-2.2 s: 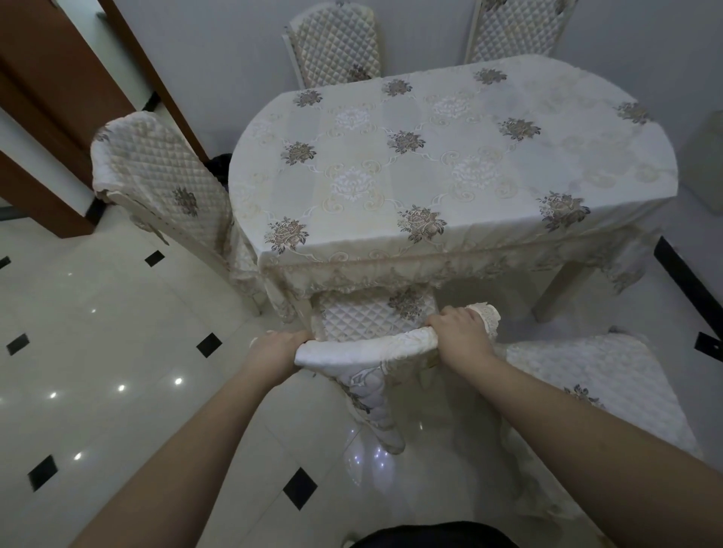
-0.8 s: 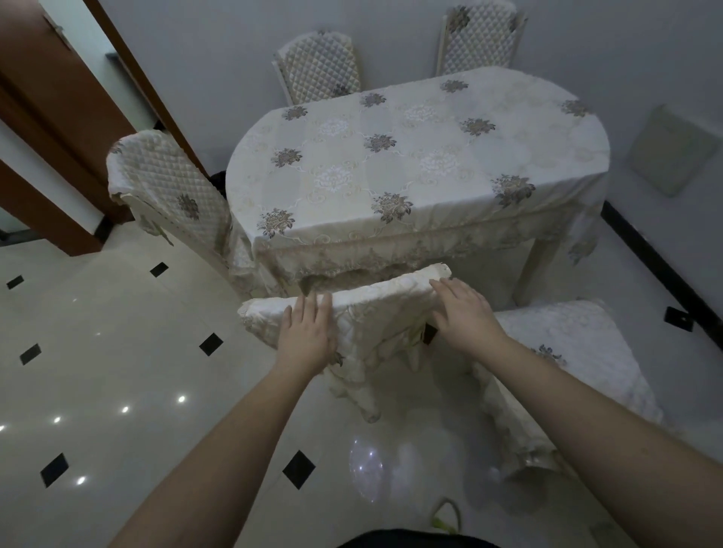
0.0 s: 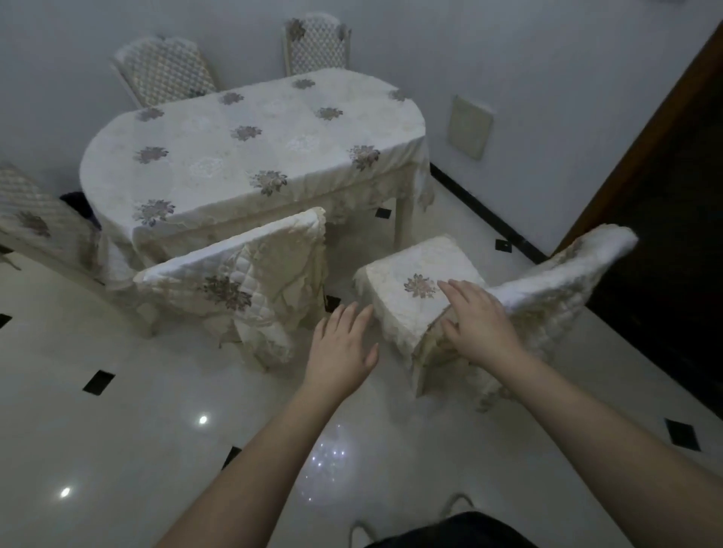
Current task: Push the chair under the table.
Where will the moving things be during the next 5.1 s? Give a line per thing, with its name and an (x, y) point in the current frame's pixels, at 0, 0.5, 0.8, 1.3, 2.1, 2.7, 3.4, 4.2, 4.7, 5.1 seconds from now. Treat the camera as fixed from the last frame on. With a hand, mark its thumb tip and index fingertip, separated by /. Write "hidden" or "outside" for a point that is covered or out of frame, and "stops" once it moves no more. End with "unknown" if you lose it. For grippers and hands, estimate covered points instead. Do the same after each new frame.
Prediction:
dining chair with white quilted cover: (514, 311) (514, 311) (514, 311) (521, 312) (499, 328) (477, 301) (451, 279) (427, 258) (433, 244) (417, 242)
left hand: (376, 343)/(366, 304) (544, 323)/(540, 281) (566, 328)/(560, 288) (550, 311)/(537, 264) (521, 306)/(521, 296) (503, 265)/(494, 262) (460, 227)/(454, 220) (423, 204)/(419, 194) (430, 194)/(425, 186) (412, 188)/(408, 181)
right hand: (443, 316)/(440, 278) (649, 330)/(652, 290) (685, 321)/(693, 280) (636, 272)/(634, 240) (593, 259)/(578, 247) (551, 222)/(539, 220) (517, 203)/(509, 198) (490, 179)/(480, 173) (481, 160)/(473, 157) (469, 158)/(462, 156)

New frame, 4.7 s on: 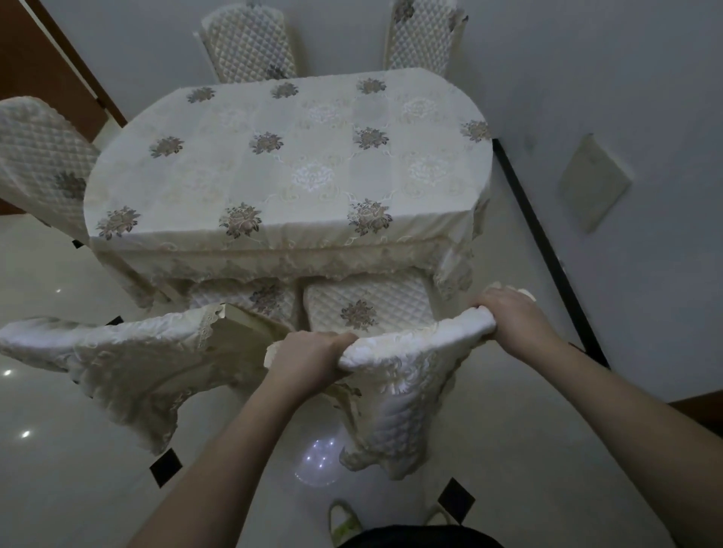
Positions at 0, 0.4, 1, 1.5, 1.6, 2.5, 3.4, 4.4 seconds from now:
dining chair with white quilted cover: (401, 379) (384, 363) (360, 362) (352, 357) (351, 356) (357, 357) (359, 352) (374, 367)
left hand: (346, 368)/(347, 350) (329, 342)/(335, 326) (319, 338)/(323, 326) (308, 334)/(313, 319) (307, 333)/(311, 320) (316, 327)/(315, 320) (318, 323)/(319, 315) (353, 380)/(348, 333)
right hand: (483, 326)/(472, 315) (463, 315)/(454, 305) (438, 342)/(437, 326) (432, 333)/(425, 320) (433, 331)/(424, 319) (403, 340)/(392, 304) (411, 325)/(397, 306) (482, 404)/(510, 364)

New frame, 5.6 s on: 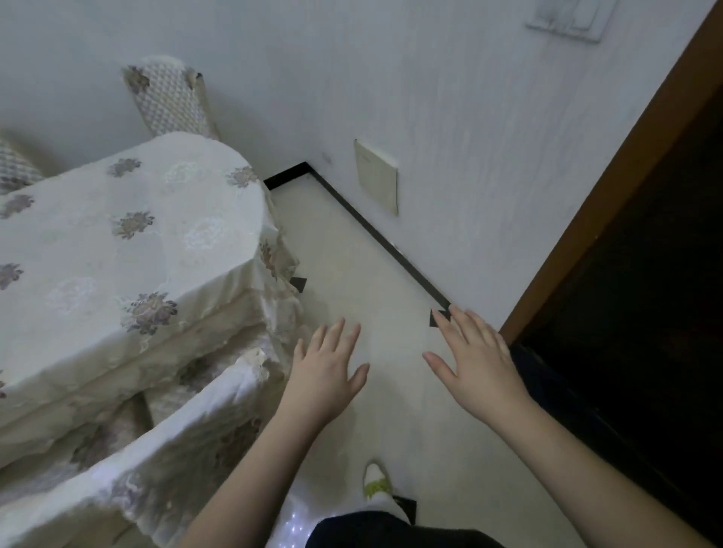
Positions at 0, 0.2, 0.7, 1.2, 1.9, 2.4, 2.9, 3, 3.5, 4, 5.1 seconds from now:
left hand: (367, 364)/(355, 324) (355, 325)/(345, 298) (387, 233)/(373, 215) (382, 156)/(370, 147) (287, 111)/(281, 119) (268, 84)/(259, 88) (243, 77)/(235, 79) (234, 77)/(226, 79) (196, 64)/(189, 68) (182, 57)/(174, 58) (161, 63)/(151, 57)
right hand: (431, 351)/(438, 307) (405, 302)/(415, 272) (420, 214)/(423, 201) (417, 146)/(418, 137) (319, 101)/(323, 98) (297, 76)/(300, 75) (265, 62)/(267, 64) (255, 60)/(258, 61) (215, 48)/(218, 48) (196, 41)/(196, 43) (178, 75)/(172, 53)

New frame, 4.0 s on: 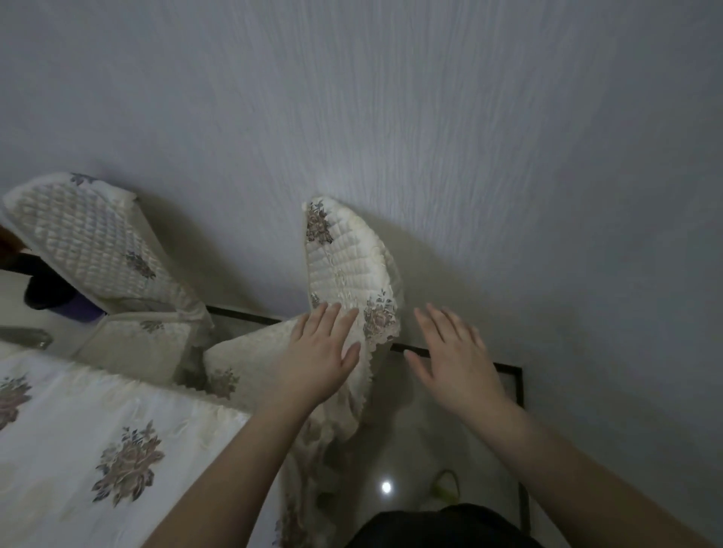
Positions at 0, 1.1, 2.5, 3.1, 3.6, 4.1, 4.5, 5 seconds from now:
dining chair with white quilted cover: (348, 288) (344, 287) (274, 278) (239, 279) (225, 275) (210, 276) (215, 275) (195, 274)
left hand: (356, 341)/(352, 307) (353, 250)/(355, 213) (272, 232)/(251, 212) (229, 240)/(204, 224) (213, 239)/(184, 235) (198, 242)/(170, 239) (202, 254)/(171, 239) (265, 259)/(223, 264)
right hand: (408, 346)/(421, 308) (359, 299)/(381, 247) (299, 266)/(303, 232) (253, 263)/(257, 231) (248, 270)/(235, 237) (237, 275)/(225, 241) (207, 241)/(230, 241) (197, 257)/(180, 227)

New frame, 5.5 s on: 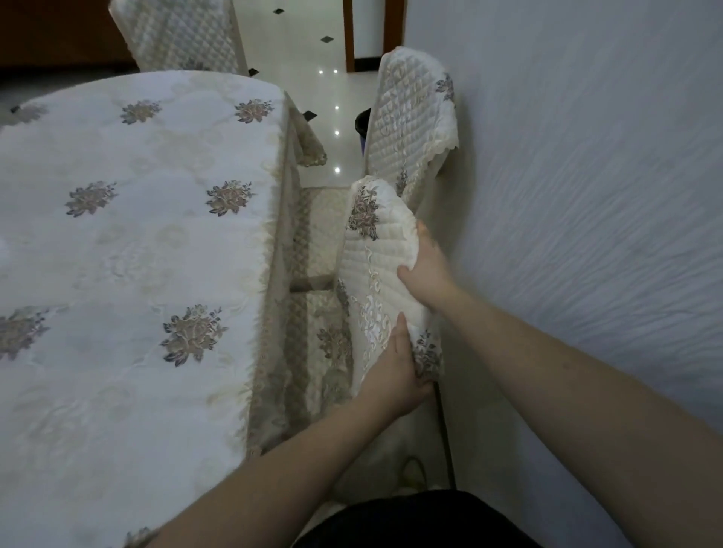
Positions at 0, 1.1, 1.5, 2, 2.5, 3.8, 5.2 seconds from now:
dining chair with white quilted cover: (378, 282) (414, 287) (407, 288) (404, 329) (375, 341) hidden hidden
left hand: (431, 380)/(397, 313) (463, 381)/(429, 311) (465, 385)/(429, 313) (367, 399)/(358, 344) outside/(76, 498) outside unknown
right hand: (401, 266)/(422, 219) (430, 261)/(438, 244) (429, 261)/(450, 228) (376, 294)/(386, 253) (237, 410)/(234, 355) outside unknown

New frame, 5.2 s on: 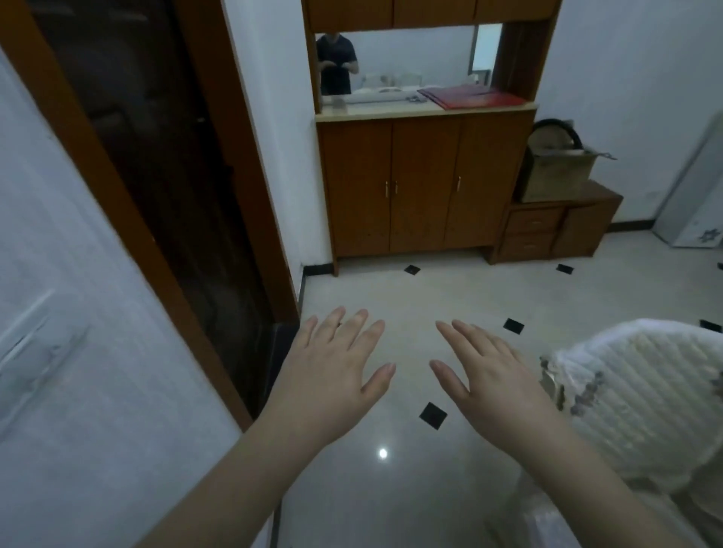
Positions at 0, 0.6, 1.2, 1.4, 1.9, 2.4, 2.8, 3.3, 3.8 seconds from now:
left hand: (394, 357)/(385, 305) (363, 222)/(360, 202) (450, 191)/(456, 179) (482, 183)/(487, 177) (509, 186)/(511, 183) (558, 178)/(563, 175) (651, 188)/(663, 187) outside outside
right hand: (433, 358)/(441, 312) (389, 224)/(399, 206) (471, 204)/(486, 198) (502, 195)/(515, 194) (526, 184)/(537, 190) (572, 183)/(587, 188) (675, 193)/(696, 199) outside outside

